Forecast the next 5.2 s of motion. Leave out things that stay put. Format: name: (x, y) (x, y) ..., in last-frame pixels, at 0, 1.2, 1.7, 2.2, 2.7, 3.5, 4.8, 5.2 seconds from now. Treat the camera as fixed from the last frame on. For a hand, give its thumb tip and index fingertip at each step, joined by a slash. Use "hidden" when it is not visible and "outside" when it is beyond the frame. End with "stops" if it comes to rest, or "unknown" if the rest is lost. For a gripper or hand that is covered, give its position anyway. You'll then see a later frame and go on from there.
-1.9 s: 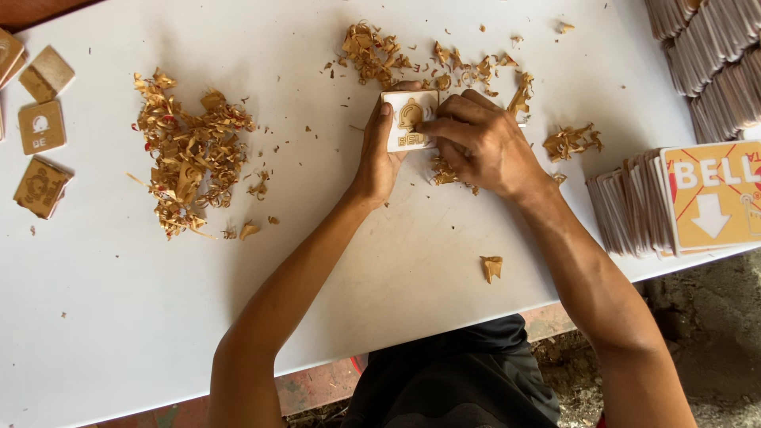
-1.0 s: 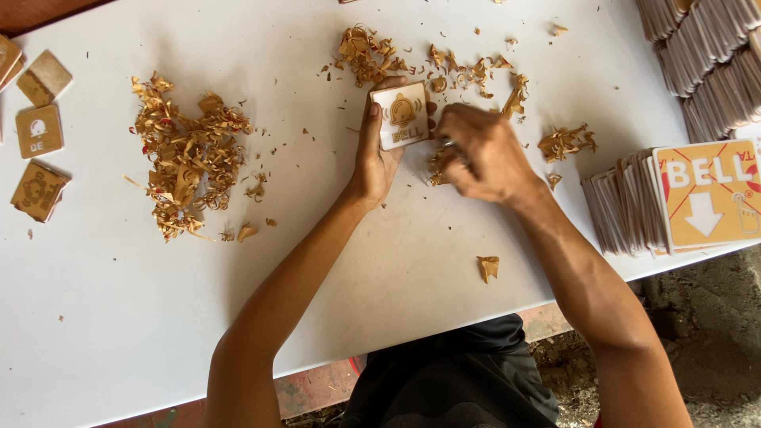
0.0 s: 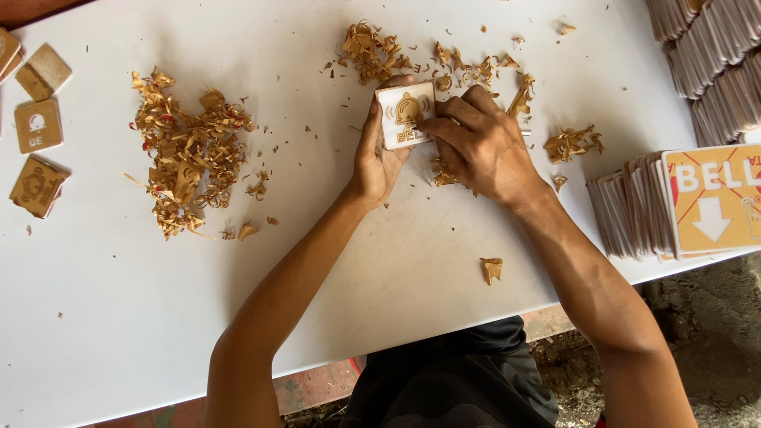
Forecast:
thin metal craft knife: (480, 134) (498, 122) (463, 132) (475, 132) (478, 128) (475, 129) (467, 136) (450, 140)
left hand: (377, 104)/(411, 78) (376, 108)/(401, 77) (398, 109)/(403, 80) (377, 106)/(405, 78) (383, 107)/(409, 81) (384, 107)/(410, 84) (378, 106)/(402, 84) (390, 110)/(415, 86)
right hand: (433, 126)/(423, 125) (464, 124)/(484, 134) (456, 152)/(451, 127) (437, 139)/(427, 126) (432, 133)/(424, 131) (439, 134)/(423, 135) (429, 133)/(418, 126) (427, 139)/(420, 129)

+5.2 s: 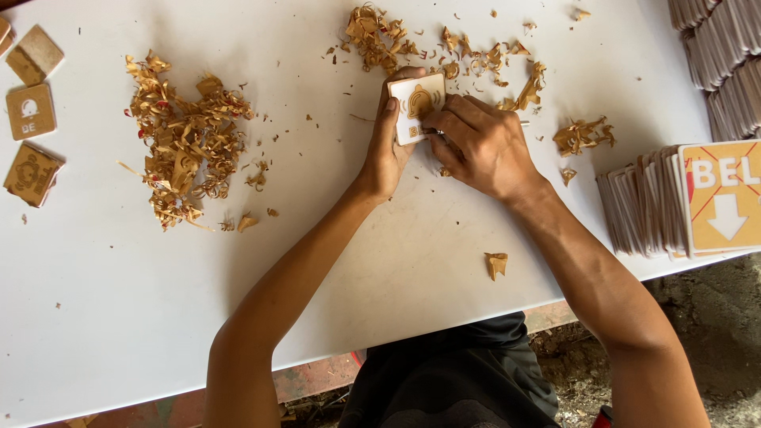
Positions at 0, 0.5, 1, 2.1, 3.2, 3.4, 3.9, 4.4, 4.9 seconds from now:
small white square tile with bell design: (417, 107) (422, 110) (412, 102) (410, 102) (406, 99) stops
thin metal craft knife: (458, 131) (486, 111) (476, 131) (470, 138) (464, 131) (462, 130) (441, 135) (443, 137) (448, 130)
left hand: (396, 99)/(423, 73) (400, 106)/(426, 76) (375, 92)/(409, 63) (385, 98)/(409, 67) (378, 95)/(389, 58) (370, 94)/(382, 57) (376, 95)/(385, 58) (372, 93)/(390, 54) (364, 92)/(392, 57)
right hand: (434, 130)/(426, 119) (472, 104)/(487, 134) (439, 134)/(424, 128) (438, 137)/(421, 134) (423, 136)/(408, 128) (438, 121)/(424, 99) (423, 138)/(416, 121) (428, 154)/(422, 110) (439, 143)/(437, 112)

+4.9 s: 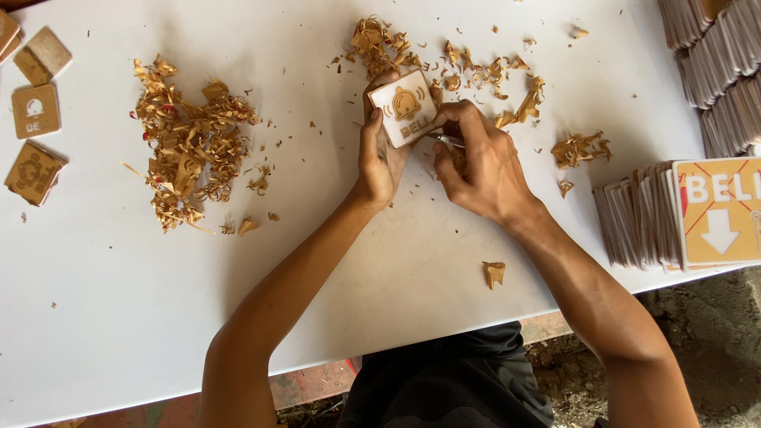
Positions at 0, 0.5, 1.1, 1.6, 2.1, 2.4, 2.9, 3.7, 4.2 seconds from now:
thin metal craft knife: (449, 140) (445, 138) hidden hidden hidden hidden (432, 145) (432, 149) (467, 148)
left hand: (369, 101)/(397, 68) (367, 100)/(391, 66) (371, 103)/(404, 76) (376, 102)/(404, 81) (370, 102)/(388, 66) (373, 102)/(402, 80) (373, 102)/(402, 80) (370, 101)/(391, 69) (381, 107)/(410, 83)
right hand: (441, 153)/(439, 123) (437, 140)/(423, 129) (430, 145)/(416, 144) (428, 145)/(414, 140) (422, 147)/(411, 142) (425, 144)/(411, 140) (421, 145)/(411, 134) (420, 146)/(411, 137) (436, 142)/(415, 129)

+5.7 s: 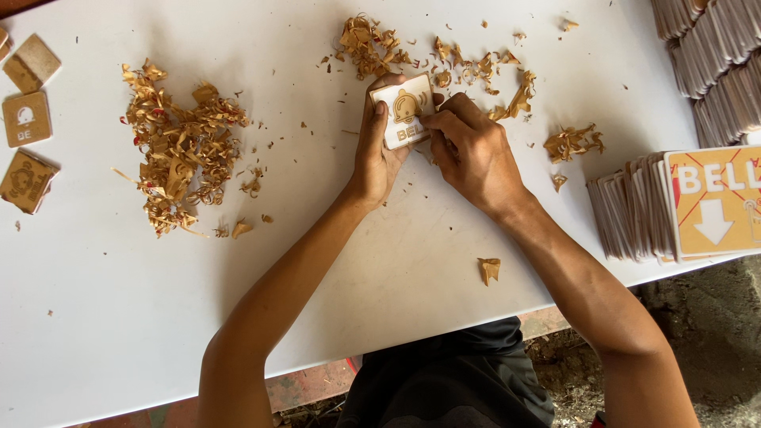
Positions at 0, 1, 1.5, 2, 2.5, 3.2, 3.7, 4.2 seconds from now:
small white square tile with bell design: (403, 111) (409, 108) (404, 107) (402, 110) (406, 109) (407, 112) (412, 114) (425, 121)
thin metal craft knife: hidden hidden (475, 121) hidden hidden (440, 131) (459, 124) (479, 135)
left hand: (383, 105)/(403, 81) (396, 107)/(408, 80) (387, 104)/(397, 78) (379, 107)/(393, 81) (385, 106)/(399, 79) (393, 111)/(405, 83) (398, 110)/(410, 86) (417, 121)/(434, 92)
right hand: (433, 129)/(422, 121) (431, 124)/(427, 120) (461, 111)/(456, 103) (433, 131)/(426, 122) (434, 131)/(427, 126) (430, 129)/(425, 114) (452, 124)/(446, 110) (434, 128)/(434, 117)

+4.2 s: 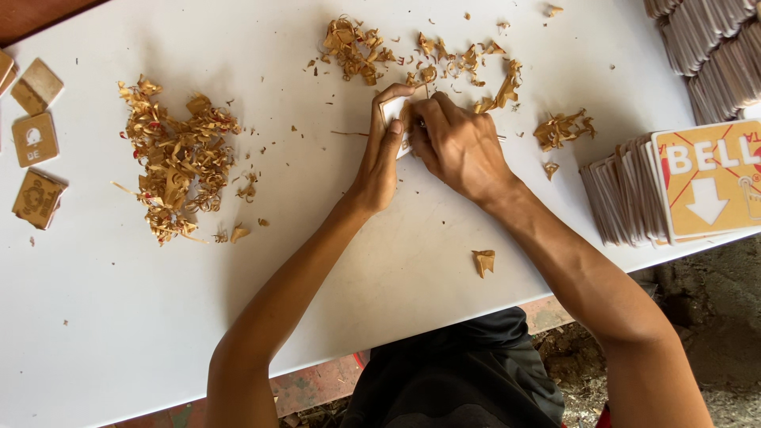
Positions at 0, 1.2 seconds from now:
thin metal craft knife: (461, 128) (450, 109)
right hand: (416, 125)/(415, 114) (447, 115)/(442, 104)

